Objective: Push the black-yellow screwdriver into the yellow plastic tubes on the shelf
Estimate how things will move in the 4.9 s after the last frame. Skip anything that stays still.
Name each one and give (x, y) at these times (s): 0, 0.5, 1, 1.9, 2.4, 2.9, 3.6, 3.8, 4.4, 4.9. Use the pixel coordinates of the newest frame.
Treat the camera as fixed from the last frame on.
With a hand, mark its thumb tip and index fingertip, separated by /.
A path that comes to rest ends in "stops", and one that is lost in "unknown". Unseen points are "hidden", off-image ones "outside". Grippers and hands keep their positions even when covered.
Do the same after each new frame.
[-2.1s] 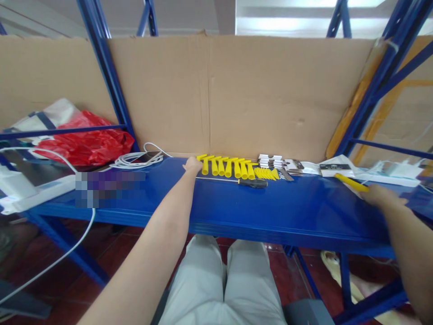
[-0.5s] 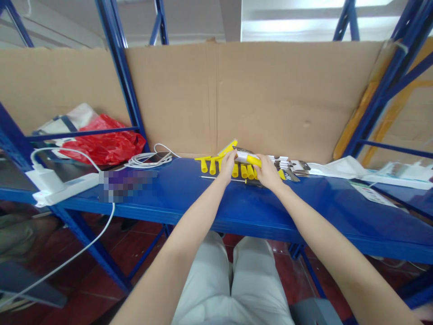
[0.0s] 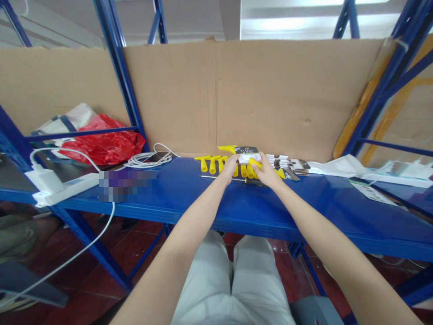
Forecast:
yellow T-shaped scraper handle: (244, 158) (241, 159) (224, 159) (234, 164) (239, 167) (241, 169) (240, 175) (239, 175) (229, 170) (229, 172)
black and white cardboard sleeve: (248, 154) (245, 154) (245, 156) (299, 163) (296, 165) (295, 162) (297, 163) (297, 163) hidden hidden
black-yellow screwdriver: (246, 181) (246, 181) (246, 181) (246, 181) (246, 181) (246, 181) (246, 181) (246, 181) (273, 161) (285, 157)
right hand: (250, 164)/(253, 150) (253, 158)/(255, 161) (256, 155)/(261, 162) (306, 163)/(304, 160) (296, 166)/(296, 166) (293, 163)/(294, 158) (265, 187)/(262, 183) (266, 186)/(262, 183) (296, 156)/(290, 152) (310, 156)/(307, 151)

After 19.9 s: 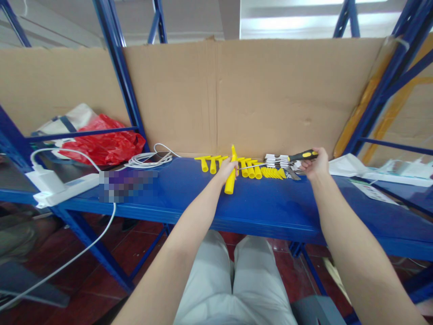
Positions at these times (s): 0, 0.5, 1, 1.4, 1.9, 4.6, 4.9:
yellow T-shaped scraper handle: (232, 174) (233, 175) (237, 178) (243, 179) (245, 180) (260, 166) (232, 168)
black-yellow screwdriver: (286, 160) (263, 166) (246, 179) stops
left hand: (237, 168)/(238, 163) (238, 169)/(240, 164) (244, 172)/(247, 167) (249, 176)/(255, 171) (251, 178)/(258, 172) (268, 162)/(269, 158) (238, 161)/(237, 156)
right hand: (310, 148)/(313, 154) (275, 158)/(279, 161) (257, 183)/(259, 177) (256, 168)/(257, 167) (261, 167)/(260, 168) (283, 174)/(284, 176) (281, 175)/(285, 177)

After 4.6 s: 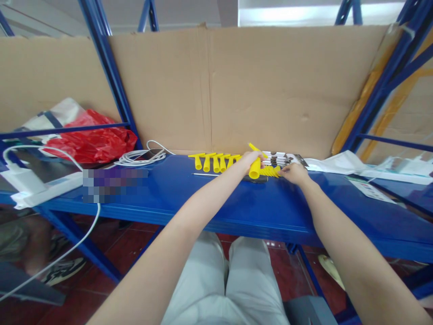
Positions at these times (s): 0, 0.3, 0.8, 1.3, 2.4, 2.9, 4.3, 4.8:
yellow T-shaped scraper handle: (256, 164) (227, 166) (224, 169) (225, 170) (226, 172) (228, 173) (229, 178) (229, 179)
black-yellow screwdriver: (242, 177) (242, 177) (242, 177) (242, 177) (242, 177) (239, 178) (290, 155) (286, 155)
left hand: (263, 159)/(264, 155) (232, 159)/(232, 154) (229, 162)/(228, 156) (230, 163)/(229, 157) (233, 165)/(231, 158) (234, 164)/(227, 154) (238, 170)/(234, 158) (238, 172)/(235, 159)
right hand: (279, 172)/(280, 174) (277, 173)/(281, 176) (279, 172)/(281, 170) (282, 166)/(282, 167) (267, 171)/(266, 170) (253, 182)/(253, 172) (323, 144)/(318, 148) (321, 151)/(314, 151)

